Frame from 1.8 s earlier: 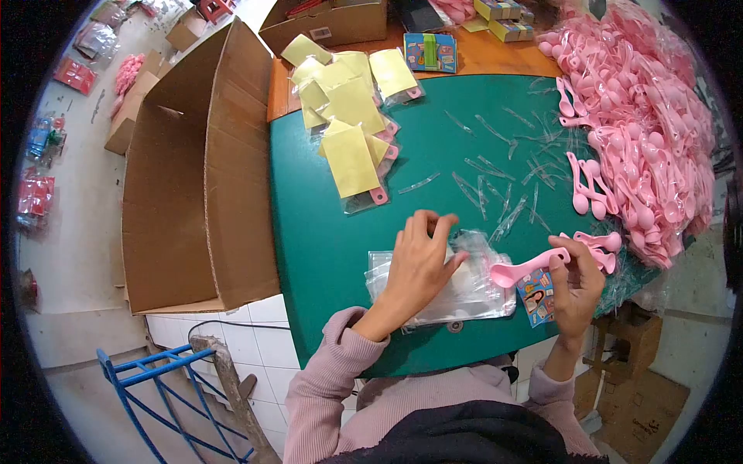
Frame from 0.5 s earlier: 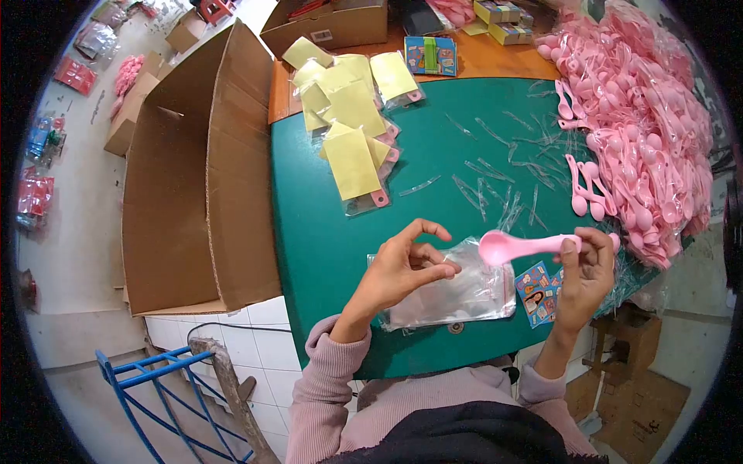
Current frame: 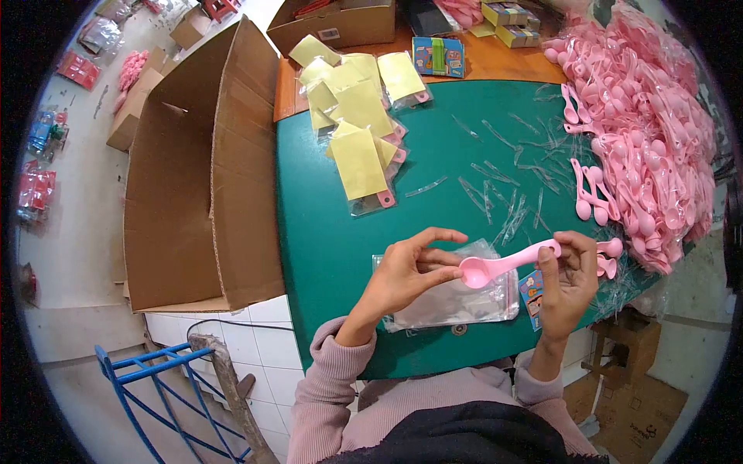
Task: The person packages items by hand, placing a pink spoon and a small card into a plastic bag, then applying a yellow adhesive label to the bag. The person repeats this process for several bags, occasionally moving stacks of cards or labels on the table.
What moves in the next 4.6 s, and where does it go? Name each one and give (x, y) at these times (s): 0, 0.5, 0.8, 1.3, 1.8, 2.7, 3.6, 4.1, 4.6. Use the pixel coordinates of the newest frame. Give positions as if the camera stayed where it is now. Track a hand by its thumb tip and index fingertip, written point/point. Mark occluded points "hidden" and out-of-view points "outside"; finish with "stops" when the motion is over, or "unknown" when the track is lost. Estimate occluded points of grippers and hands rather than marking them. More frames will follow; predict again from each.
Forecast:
pink plastic spoon: (509, 262) (444, 306) (418, 303) hidden hidden (458, 314) (463, 284) stops
blue picture card with yellow back: (533, 296) (533, 296) (538, 291) (529, 276) (499, 303) (473, 299) (443, 249) stops
clear plastic bag: (450, 288) (446, 312) (439, 293) (453, 297) (475, 306) (473, 306) (447, 267) stops
left hand: (457, 273)/(458, 239) (462, 279)/(471, 281) (439, 263)/(459, 258) (467, 280)/(477, 283) (477, 300)/(482, 290) (440, 307)/(448, 255) (428, 330)/(414, 289) (432, 321)/(424, 285) (429, 322)/(419, 283)
right hand: (544, 249)/(558, 236) (484, 326)/(483, 282) (541, 298)/(557, 273) (542, 273)/(547, 251) (506, 297)/(506, 276) (503, 304)/(503, 290) (451, 341)/(451, 326) (449, 342)/(453, 329) (444, 338)/(448, 322)

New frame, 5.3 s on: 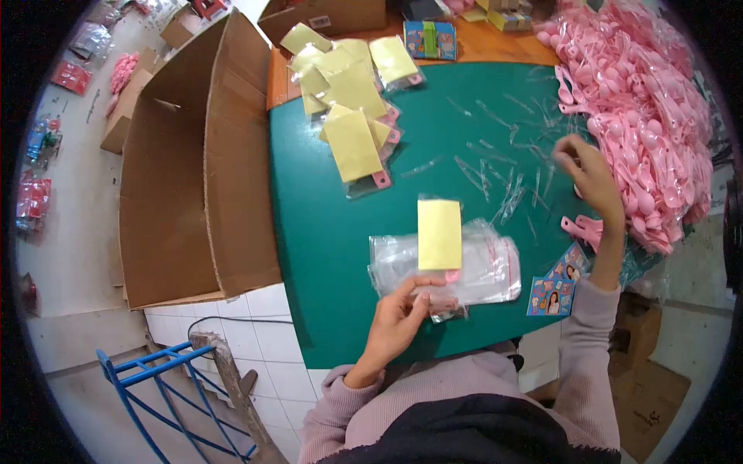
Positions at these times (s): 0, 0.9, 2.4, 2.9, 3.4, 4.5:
pink plastic spoon: (453, 275) (474, 288) (366, 164) stops
pink plastic spoon: hidden hidden (584, 203) (539, 214) (529, 223) (511, 274)
blue picture card with yellow back: (439, 234) (451, 252) (326, 159) stops
clear plastic bag: (440, 254) (453, 259) (333, 162) stops
clear plastic bag: hidden hidden (462, 261) (455, 264) (451, 266) (469, 276)
left hand: (428, 292)/(438, 276) (450, 305)/(444, 300) (461, 245)/(455, 232) (457, 236)/(455, 229) (457, 243)/(448, 223) (468, 251)/(484, 254)
right hand: (558, 158)/(558, 155) (485, 294)/(485, 290) (611, 201)/(616, 184) (585, 223)/(585, 215) (575, 224)/(575, 217) (570, 272)/(574, 253)

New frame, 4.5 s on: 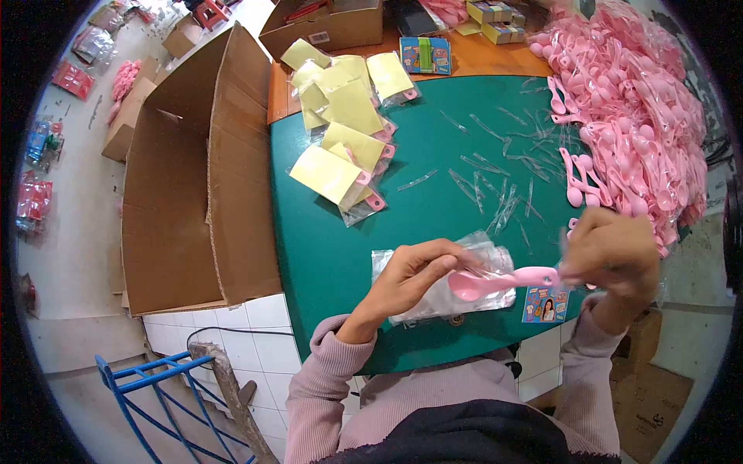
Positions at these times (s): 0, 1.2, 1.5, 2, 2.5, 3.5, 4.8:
pink plastic spoon: (502, 281) (389, 280) (402, 287) (412, 304) (427, 298) (457, 285) (442, 281)
blue picture card with yellow back: (544, 305) (544, 300) (545, 309) (520, 244) (473, 286) (447, 269) (434, 243)
clear plastic bag: (462, 284) (395, 270) (412, 281) (439, 284) (460, 294) (464, 277) (435, 260)
left hand: (460, 260)/(476, 262) (376, 242)/(405, 245) (404, 246)/(421, 256) (446, 259)/(461, 261) (468, 285)/(472, 251) (420, 286)/(414, 234) (424, 330)/(408, 281)
right hand: (559, 277)/(562, 258) (551, 319)/(556, 289) (550, 320)/(560, 293) (534, 241)/(531, 212) (476, 286)/(470, 262) (498, 296)/(492, 267) (433, 325)/(437, 311)

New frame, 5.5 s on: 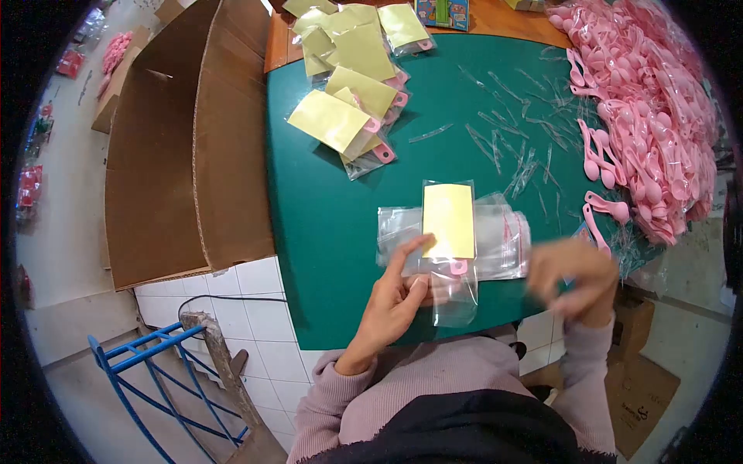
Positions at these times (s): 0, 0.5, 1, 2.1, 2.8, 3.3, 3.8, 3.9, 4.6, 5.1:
pink plastic spoon: (459, 267) (465, 267) (478, 288) (406, 112) stops
pink plastic spoon: (594, 227) (594, 227) (594, 227) (589, 222) (576, 219) (539, 231) (539, 222) (547, 218) (514, 245) (469, 243)
blue picture card with yellow back: (448, 220) (451, 223) (459, 246) (365, 95) stops
clear plastic bag: (449, 249) (452, 249) (460, 252) (372, 100) stops
clear plastic bag: hidden hidden hidden (473, 237) (478, 243) (477, 241) (474, 237) (475, 240) (479, 270) (478, 233)
left hand: (421, 274)/(421, 237) (427, 284)/(447, 279) (444, 306)/(442, 296) (413, 194)/(414, 151) (477, 223)/(485, 196) (481, 221)/(481, 203) (471, 224)/(462, 210) (477, 229)/(470, 209) (488, 251)/(491, 247) (482, 215)/(497, 222)
right hand: (551, 319)/(551, 300) (481, 293)/(483, 275) (489, 299)/(493, 293) (592, 233)/(598, 214) (582, 223)/(588, 210) (556, 225)/(557, 213) (557, 215)/(570, 197) (573, 212)/(594, 192) (540, 241)/(561, 219) (576, 266)/(587, 231)

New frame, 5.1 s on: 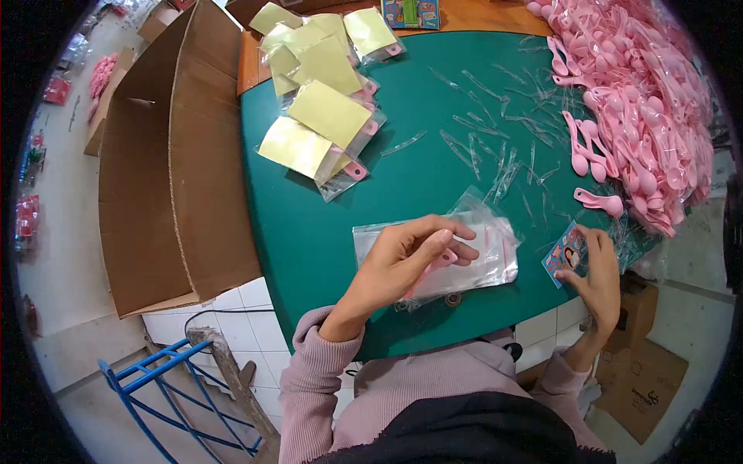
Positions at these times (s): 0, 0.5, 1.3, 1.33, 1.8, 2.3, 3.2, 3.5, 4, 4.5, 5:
pink plastic spoon: (439, 262) (437, 253) (435, 239) (434, 239) (440, 245) (445, 247) (470, 285) (474, 273) (478, 269) (441, 270) (440, 268)
blue picture card with yellow back: (565, 254) (567, 229) (498, 190) (500, 193) (514, 186) (511, 221) (488, 257) (473, 251) (471, 250) (429, 224) (433, 222)
clear plastic bag: (447, 253) (490, 261) (448, 241) (447, 240) (448, 244) (455, 248) (479, 274) (478, 264) (486, 259) (428, 247) (432, 249)
left hand: (451, 233)/(470, 237) (496, 254)/(506, 254) (450, 209)/(466, 212) (450, 209)/(466, 212) (449, 210)/(463, 214) (455, 217)/(464, 217) (490, 267)/(486, 196) (454, 278)/(453, 205) (431, 276)/(433, 218) (416, 303)/(392, 254) (415, 315)/(399, 267)
right hand: (565, 269)/(576, 232) (552, 239)/(580, 221) (527, 182)/(518, 173) (527, 181)/(519, 170) (532, 178)/(531, 163) (538, 221)/(536, 203) (508, 269)/(506, 243) (503, 254)/(504, 241) (504, 250)/(502, 234) (458, 316)/(449, 283) (453, 258)/(443, 229)

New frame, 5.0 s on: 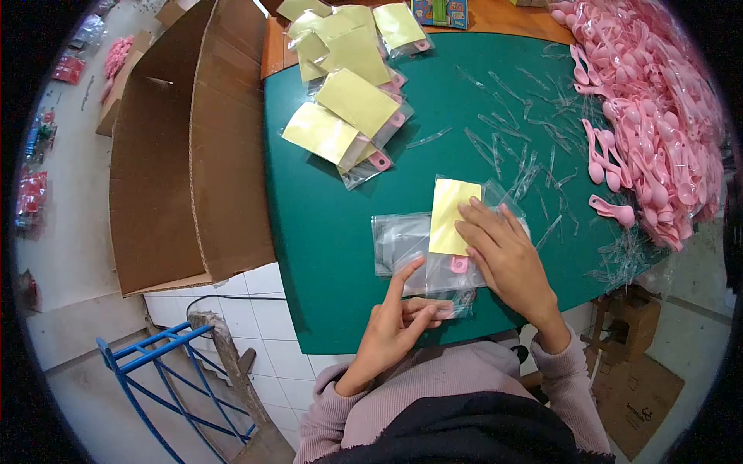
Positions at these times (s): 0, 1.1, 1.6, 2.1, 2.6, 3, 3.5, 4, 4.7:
pink plastic spoon: (459, 263) (462, 267) (464, 278) (470, 287) (475, 286) (475, 291) (479, 291) hidden hidden
blue picture card with yellow back: (319, 132) (319, 132) (319, 132) (319, 132) (319, 132) (319, 132) (319, 132) (314, 124) (293, 77)
blue picture card with yellow back: (454, 217) (456, 223) (453, 232) (457, 238) (459, 240) (457, 245) (458, 247) (356, 103) (321, 52)
clear plastic bag: (326, 136) (326, 136) (326, 136) (326, 136) (326, 136) (326, 136) (326, 136) (318, 128) (295, 79)
clear plastic bag: (453, 244) (454, 241) (452, 258) (457, 262) (461, 256) (457, 252) (459, 254) (361, 110) (326, 58)
pile of yellow-backed spoon packets: (352, 66) (352, 66) (352, 66) (352, 66) (352, 66) (352, 66) (352, 66) (351, 62) (334, 33)
left hand: (431, 308)/(417, 260) (421, 304)/(405, 249) (426, 296)/(442, 273) (429, 305)/(448, 288) (443, 303)/(442, 293) (445, 302)/(441, 298) (446, 299)/(443, 274) (388, 168)/(371, 113) (363, 98)/(333, 53)
right hand: (472, 254)/(464, 224) (436, 319)/(442, 303) (571, 188)/(569, 175) (481, 306)/(482, 295) (490, 301)/(493, 295) (484, 290)/(485, 287) (490, 283)/(487, 262) (449, 188)/(439, 158) (444, 14)/outside

